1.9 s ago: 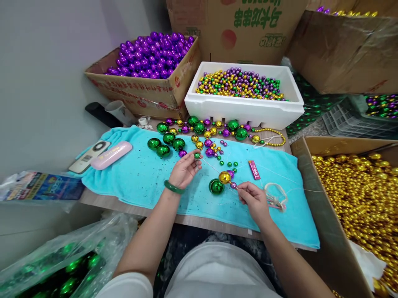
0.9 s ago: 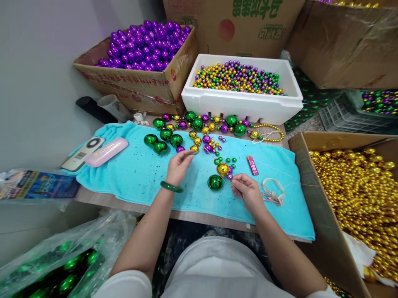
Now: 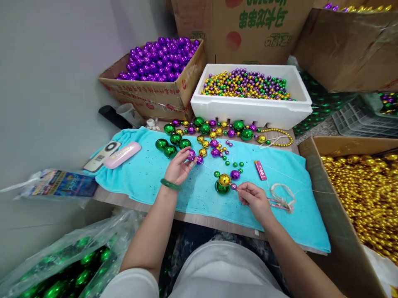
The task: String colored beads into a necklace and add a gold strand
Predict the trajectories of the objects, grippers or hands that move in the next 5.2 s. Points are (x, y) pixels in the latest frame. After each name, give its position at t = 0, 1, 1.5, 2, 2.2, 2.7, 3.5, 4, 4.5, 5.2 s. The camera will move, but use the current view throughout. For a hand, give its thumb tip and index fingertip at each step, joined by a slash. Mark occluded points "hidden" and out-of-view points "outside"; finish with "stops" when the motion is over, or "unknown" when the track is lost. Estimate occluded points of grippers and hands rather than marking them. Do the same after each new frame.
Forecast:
long beading needle: (212, 171) (215, 170) (218, 174) (206, 173) (196, 170) (193, 151) (217, 166) (223, 163) (217, 166) (212, 167)
multicolored bead strand: (225, 182) (226, 183) (226, 183) (220, 184) (218, 195) (216, 180) (224, 182) (228, 184) (225, 186) (224, 186)
small green bead: (217, 174) (218, 173) (219, 174) (212, 181) hidden hidden hidden hidden hidden hidden
medium purple bead: (191, 155) (202, 161) (209, 167) (204, 173) (207, 191) (212, 175) (226, 175) (236, 177) (233, 178) (230, 177)
small gold bead: hidden hidden hidden hidden hidden hidden hidden (204, 140) (197, 143) (224, 179)
left hand: (189, 152)/(190, 148) (204, 162)/(200, 155) (211, 170)/(208, 159) (192, 155)/(193, 157) (185, 146)/(185, 148) (181, 134)/(183, 134) (225, 148)/(228, 151) (203, 139)/(205, 135) (195, 142)/(197, 137) (175, 150)/(169, 147)
right hand: (237, 190)/(238, 192) (236, 191)/(237, 192) (235, 189)/(237, 191) (225, 191)/(224, 186) (220, 181)/(218, 176) (212, 171)/(211, 170) (227, 180)/(225, 179) (236, 182)/(235, 182) (231, 183)/(231, 184) (226, 182)/(227, 183)

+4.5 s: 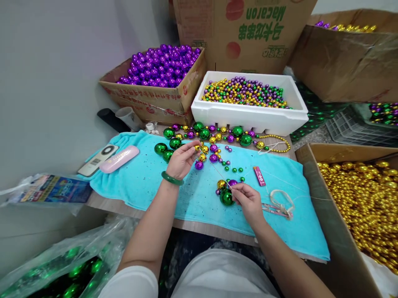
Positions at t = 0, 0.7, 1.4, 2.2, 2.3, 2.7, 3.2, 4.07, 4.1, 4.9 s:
long beading needle: (218, 171) (212, 173) (207, 176) (210, 178) (210, 178) (210, 179) (211, 178) (213, 179) (213, 178) (210, 172)
medium purple bead: (233, 184) (230, 183) (224, 186) hidden hidden hidden hidden hidden hidden hidden
small gold bead: (198, 148) (224, 185) (220, 189) (221, 188) (220, 188) (221, 188) (220, 187) (224, 188) stops
large green bead: (169, 156) (169, 155) (180, 158) (185, 162) (189, 164) (189, 168) (210, 177) (213, 179) (214, 179) (213, 175)
left hand: (196, 148)/(198, 142) (175, 155)/(168, 151) (173, 152)/(184, 152) (188, 165)/(186, 151) (191, 169)/(189, 152) (192, 179)/(190, 154) (207, 187)/(211, 162) (227, 147)/(231, 149) (226, 147)/(230, 149) (190, 151)/(188, 145)
right hand: (232, 190)/(231, 190) (227, 189)/(227, 189) (223, 192)/(222, 193) (224, 191)/(224, 193) (224, 191)/(223, 192) (224, 190)/(225, 192) (221, 190)/(223, 193) (227, 190)/(227, 194) stops

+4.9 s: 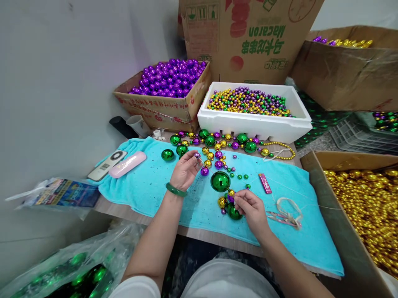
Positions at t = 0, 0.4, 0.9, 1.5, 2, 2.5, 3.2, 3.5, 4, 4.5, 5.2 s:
long beading needle: (217, 178) (213, 179) (191, 159) (142, 140) (171, 131) (160, 150) (123, 126) (97, 127) (61, 114) (59, 119) (172, 161)
multicolored bead strand: (229, 204) (226, 204) (215, 199) (203, 200) (228, 191) (209, 192) (210, 195) (208, 197) (209, 197) (211, 198) (244, 185)
medium purple bead: hidden hidden (205, 188) (193, 192) (194, 189) (194, 187) (194, 192) (191, 193) (192, 193) (194, 194) (226, 182)
small gold bead: (231, 193) (226, 193) hidden hidden hidden hidden hidden (185, 192) (185, 194) (188, 195) (220, 184)
large green bead: (220, 181) (216, 181) (201, 174) (191, 179) (185, 179) (180, 180) (181, 184) (175, 185) (174, 185) (177, 186) (207, 182)
small purple bead: (197, 155) (202, 165) (199, 169) (190, 174) (182, 176) (175, 177) (176, 179) (169, 180) (167, 181) (170, 182) (199, 184)
pink lighter: (265, 184) (265, 184) (265, 184) (265, 184) (265, 184) (265, 184) (265, 184) (265, 184) (265, 184) (265, 184) (271, 200)
left hand: (198, 157)/(196, 152) (200, 163)/(196, 153) (192, 153)/(193, 153) (150, 138)/(152, 139) (189, 171)/(188, 163) (175, 168)/(171, 164) (155, 153)/(151, 150) (133, 146)/(130, 145) (117, 148)/(114, 145) (102, 145)/(101, 141) (175, 158)/(175, 158)
right hand: (234, 196)/(235, 199) (227, 196)/(228, 198) (213, 177)/(210, 166) (191, 170)/(189, 172) (187, 168)/(182, 170) (262, 180)/(267, 174) (258, 186)/(253, 186) (255, 186)/(253, 186) (256, 187)/(252, 187) (257, 185)/(253, 185) (292, 182)/(288, 179)

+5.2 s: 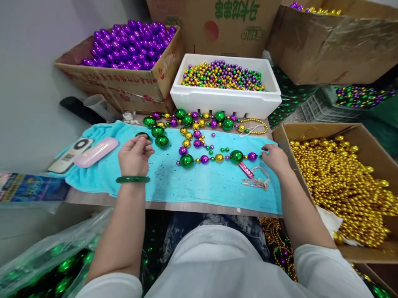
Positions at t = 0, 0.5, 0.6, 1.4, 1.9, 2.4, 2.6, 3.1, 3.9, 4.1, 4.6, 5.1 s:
long beading needle: (142, 141) (217, 156) (220, 154) (202, 149) (193, 158) (193, 160) (195, 159) (201, 155) (205, 154) (201, 153) (197, 156) (197, 157)
medium gold bead: (187, 144) (187, 144) (187, 144) (186, 141) (170, 136) (169, 137) (178, 142) (208, 160) (212, 162) (210, 162) (205, 164) (204, 165)
small green bead: hidden hidden hidden hidden hidden hidden hidden (207, 146) (199, 129) (185, 134) (179, 136) (178, 137)
left hand: (145, 137)/(145, 137) (205, 161)/(211, 161) (204, 160)/(210, 160) (192, 145)/(189, 142) (166, 131)/(172, 135) (163, 133)/(171, 137) (173, 135)/(178, 139) (206, 145)/(208, 145) (200, 126)/(204, 125) (182, 133)/(187, 130) (178, 136)/(180, 130) (179, 141)/(174, 122)
right hand: (263, 152)/(260, 151) (208, 160)/(206, 159) (208, 159)/(206, 157) (205, 160)/(206, 162) (204, 170)/(204, 171) (205, 171)/(205, 173) (206, 170)/(206, 171) (213, 168)/(212, 170) (218, 170)/(216, 171) (215, 170)/(214, 171) (211, 171)/(211, 174) (210, 172)/(210, 174)

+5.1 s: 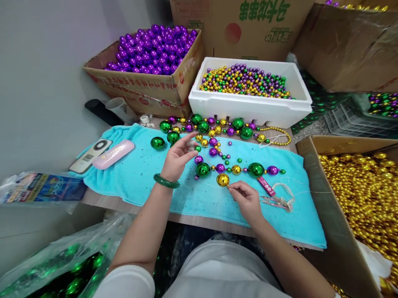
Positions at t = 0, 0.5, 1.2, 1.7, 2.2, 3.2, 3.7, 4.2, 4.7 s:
long beading needle: (215, 170) (216, 167) (210, 168) (211, 167) (213, 170) (233, 159) (223, 164) (216, 168) (217, 168)
medium gold bead: (223, 180) (225, 177) (220, 179) (222, 177) (223, 178) (240, 173) (231, 175) (226, 178) (227, 178)
small green bead: (198, 149) (219, 170) (213, 171) (215, 170) (217, 172) (236, 165) (226, 168) (220, 171) (221, 172)
medium purple bead: (198, 160) (197, 156) (193, 150) (199, 154) (200, 156) (232, 154) (222, 159) (213, 163) (214, 163)
small gold bead: hidden hidden hidden hidden hidden hidden (207, 140) (199, 147) (202, 150)
left hand: (199, 153)/(195, 133) (203, 160)/(202, 157) (191, 146)/(189, 147) (203, 159)/(194, 144) (203, 163)/(195, 143) (221, 143)/(223, 147) (205, 138)/(208, 137) (199, 148)/(196, 141) (206, 154)/(197, 137)
right hand: (229, 188)/(228, 190) (230, 186)/(229, 187) (228, 187)/(227, 189) (228, 186)/(227, 188) (230, 185)/(229, 186) (244, 180)/(245, 181) (239, 183)/(239, 185) (233, 185)/(233, 188) (234, 185)/(235, 187)

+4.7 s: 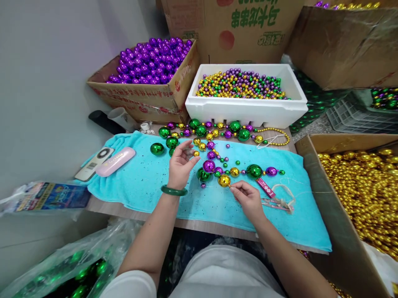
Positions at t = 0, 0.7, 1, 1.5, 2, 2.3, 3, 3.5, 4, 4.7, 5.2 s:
long beading needle: (214, 171) (218, 168) (219, 166) (218, 165) (229, 158) (224, 172) (221, 177) (219, 176) (218, 177) (224, 184) (227, 178)
medium gold bead: (225, 180) (228, 191) (229, 191) (230, 190) (232, 190) (232, 190) (232, 190) (232, 190) (232, 190) (232, 190) hidden
small green bead: (218, 175) (219, 187) (220, 193) (221, 204) hidden hidden hidden hidden hidden hidden hidden
medium purple bead: (209, 166) (229, 189) (233, 207) (222, 198) (241, 199) (241, 199) (241, 199) (241, 199) (241, 199) hidden hidden
small gold bead: (197, 154) (222, 178) (225, 183) (229, 190) hidden hidden hidden hidden hidden hidden hidden
large green bead: (174, 152) (174, 152) (175, 153) (176, 153) (178, 154) (184, 158) (185, 161) (186, 160) (200, 167) (215, 177) (232, 182)
left hand: (201, 158)/(192, 142) (217, 156)/(223, 159) (218, 148)/(224, 151) (188, 147)/(190, 145) (185, 157)/(177, 149) (177, 156)/(187, 150) (175, 154)/(193, 153) (178, 156)/(187, 152) (202, 176)/(195, 150) (216, 188)/(213, 157) (229, 147)/(231, 147)
right hand: (230, 188)/(232, 190) (238, 184)/(238, 180) (223, 186)/(223, 183) (231, 182)/(231, 184) (246, 182)/(243, 181) (241, 188)/(240, 189) (240, 191)/(239, 194) (240, 191)/(238, 194) (235, 189)/(235, 191) (234, 191)/(235, 192) (240, 189)/(242, 194)

